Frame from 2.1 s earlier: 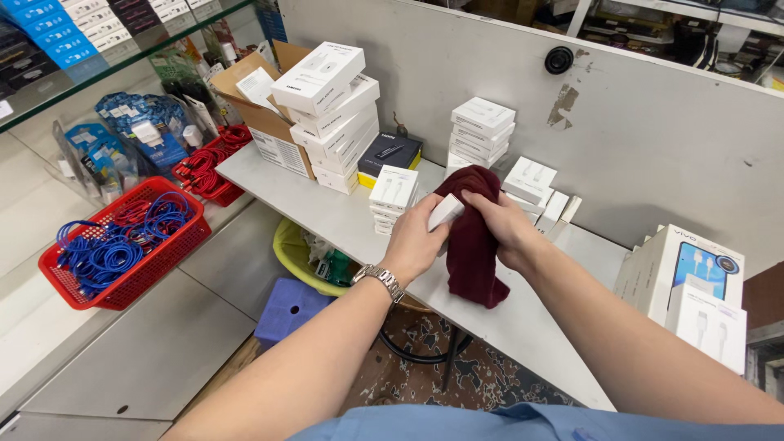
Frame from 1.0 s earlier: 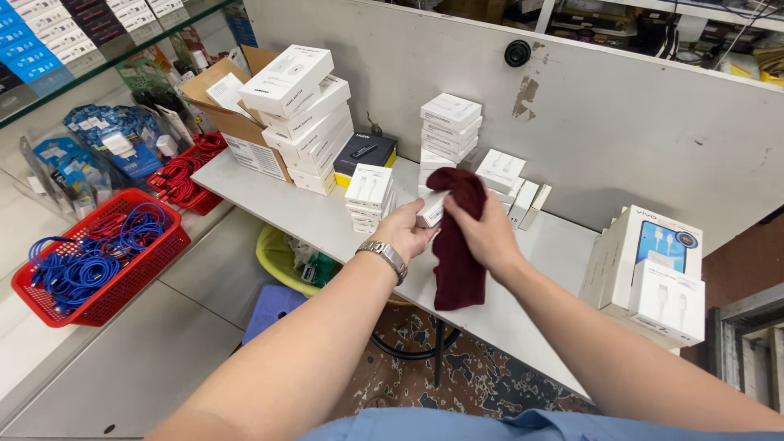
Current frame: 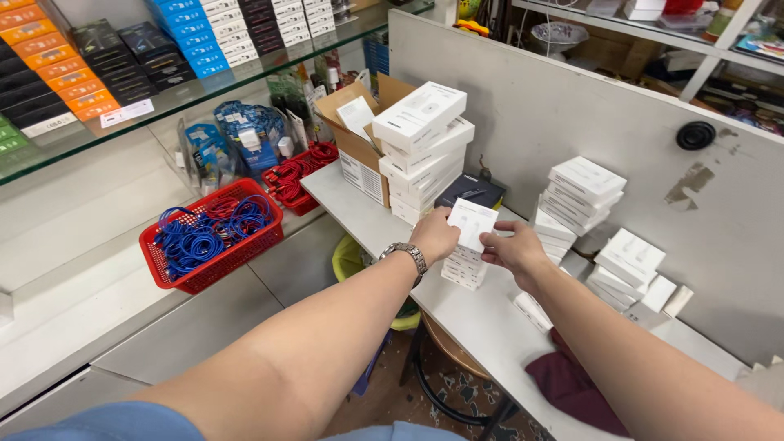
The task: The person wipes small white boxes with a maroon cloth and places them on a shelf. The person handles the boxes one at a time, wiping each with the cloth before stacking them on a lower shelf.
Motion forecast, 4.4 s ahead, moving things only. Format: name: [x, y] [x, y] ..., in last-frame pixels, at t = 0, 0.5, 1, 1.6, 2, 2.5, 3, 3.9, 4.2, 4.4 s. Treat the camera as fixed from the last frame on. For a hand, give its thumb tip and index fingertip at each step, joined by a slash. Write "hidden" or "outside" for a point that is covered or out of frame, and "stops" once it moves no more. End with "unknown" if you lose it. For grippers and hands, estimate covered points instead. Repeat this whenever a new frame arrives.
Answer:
maroon cloth: [573, 386] [573, 386] [573, 386] [590, 374] [624, 363] [601, 327] [591, 322] [570, 364] stops
small white cable box: [532, 309] [532, 309] [532, 309] [571, 297] [609, 326] [591, 295] [588, 289] [512, 273] [487, 223] [475, 216]
left hand: [453, 229]/[451, 215] [456, 235]/[456, 222] [498, 234]/[501, 216] [570, 326]/[551, 283] [628, 342]/[612, 331] [591, 309]/[598, 281] [597, 303]/[599, 283] [513, 265]/[493, 243] [476, 218]/[466, 202] [459, 216]/[454, 200]
right hand: [481, 237]/[492, 229] [481, 240]/[497, 232] [544, 272]/[546, 277] [605, 377]/[620, 361] [654, 317]/[662, 316] [631, 283]/[623, 275] [625, 280]/[623, 271] [549, 285]/[561, 291] [499, 239]/[502, 237] [486, 231]/[498, 222]

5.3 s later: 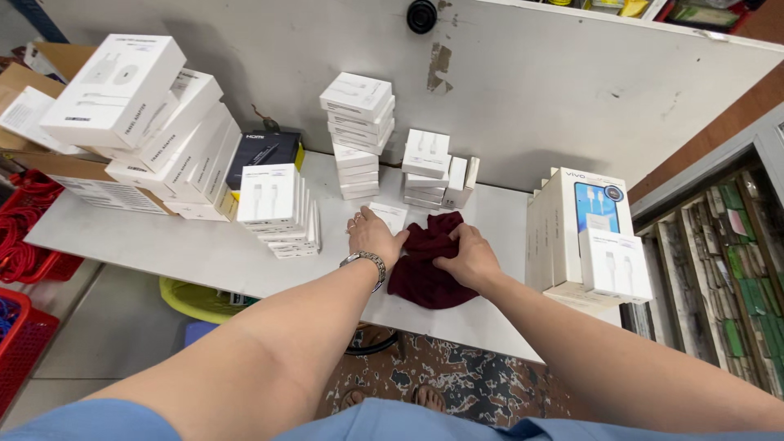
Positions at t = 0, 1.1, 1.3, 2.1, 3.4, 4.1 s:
maroon cloth: [429, 263] [429, 249] [423, 264] [411, 273] stops
small white cable box: [387, 219] [392, 211] [346, 206] [258, 177] hidden hidden
stack of small white cable boxes: hidden hidden hidden hidden [328, 198] [340, 223]
left hand: [404, 236]/[361, 210] [393, 225]/[390, 193] [351, 216]/[331, 183] [229, 176]/[241, 183] [343, 218]/[259, 186] [332, 214]/[335, 212]
right hand: [434, 263]/[453, 237] [435, 222]/[425, 203] [405, 226]/[406, 211] [269, 169]/[298, 161] [371, 178]/[341, 191] [357, 217]/[345, 217]

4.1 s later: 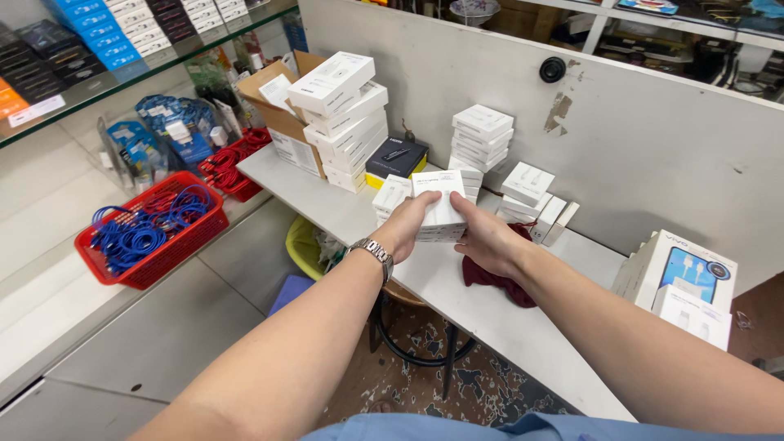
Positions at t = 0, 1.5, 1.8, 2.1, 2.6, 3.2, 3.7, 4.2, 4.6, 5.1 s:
stack of small white cable boxes: [439, 203] [224, 308] [238, 281] [243, 270] [173, 289] outside outside outside outside outside
left hand: [436, 192]/[437, 199] [209, 288]/[243, 286] [220, 268]/[250, 267] [222, 260]/[252, 259] [154, 282]/[191, 277] outside outside outside outside outside
right hand: [454, 195]/[443, 202] [236, 290]/[240, 306] [249, 264]/[252, 282] [252, 252]/[254, 271] [176, 272]/[180, 291] outside outside outside outside outside

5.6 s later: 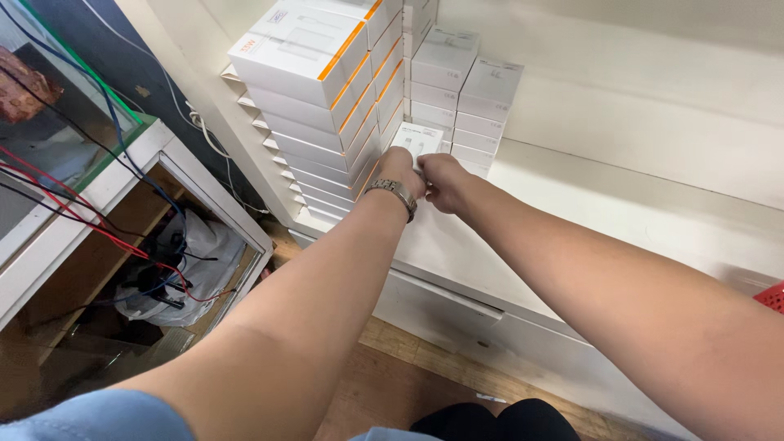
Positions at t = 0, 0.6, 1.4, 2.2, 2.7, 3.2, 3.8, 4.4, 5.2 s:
left hand: [397, 154]/[402, 147] [440, 161]/[445, 171] outside unknown
right hand: [420, 158]/[415, 167] [466, 156]/[458, 163] outside unknown

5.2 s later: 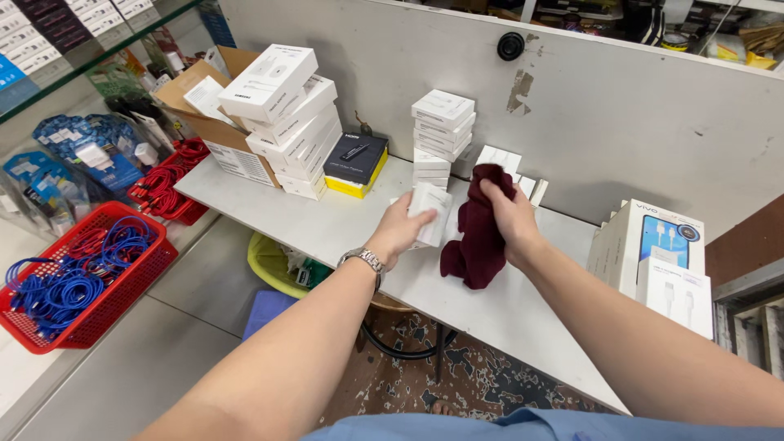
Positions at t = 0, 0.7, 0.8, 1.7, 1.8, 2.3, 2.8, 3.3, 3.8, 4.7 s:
maroon cloth: [479, 230] [481, 267] stops
stack of small white cable boxes: [405, 231] [405, 231] [405, 231] [409, 210] [410, 210] [396, 192] [410, 185] [442, 207] [619, 263] [526, 215]
small white cable box: [429, 213] [392, 208] [399, 207] hidden hidden hidden hidden hidden hidden hidden
small white cable box: [677, 299] [677, 299] [677, 299] [677, 299] [677, 299] [677, 299] [677, 299] [677, 299] [677, 299] [609, 198]
left hand: [437, 212]/[436, 199] [388, 201]/[382, 201] [393, 197]/[389, 197] [402, 216]/[378, 191] [403, 227]/[382, 191] [387, 180]/[378, 193] [375, 169]/[406, 206] [436, 173]/[438, 187] [634, 231]/[631, 243] [547, 200]/[484, 185]
right hand: [479, 183]/[476, 187] [449, 209]/[456, 200] [424, 211]/[429, 202] [411, 231]/[410, 209] [417, 239]/[425, 197] [416, 191]/[410, 193] [460, 173]/[444, 177] [459, 179]/[447, 191] [687, 259]/[697, 252] [635, 202]/[634, 180]

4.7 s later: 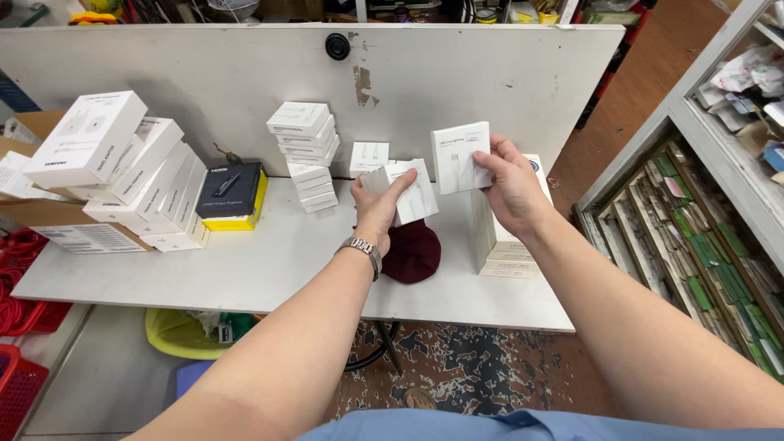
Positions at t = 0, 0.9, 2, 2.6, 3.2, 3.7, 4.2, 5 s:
stack of small white cable boxes: [402, 192] [365, 206] [175, 315] outside outside hidden outside outside
small white cable box: [462, 157] [363, 181] hidden hidden hidden hidden hidden hidden
left hand: [414, 174]/[364, 177] [344, 159]/[368, 187] [128, 299]/[175, 277] outside unknown
right hand: [478, 154]/[474, 136] [358, 174]/[355, 196] [160, 284]/[160, 294] outside unknown

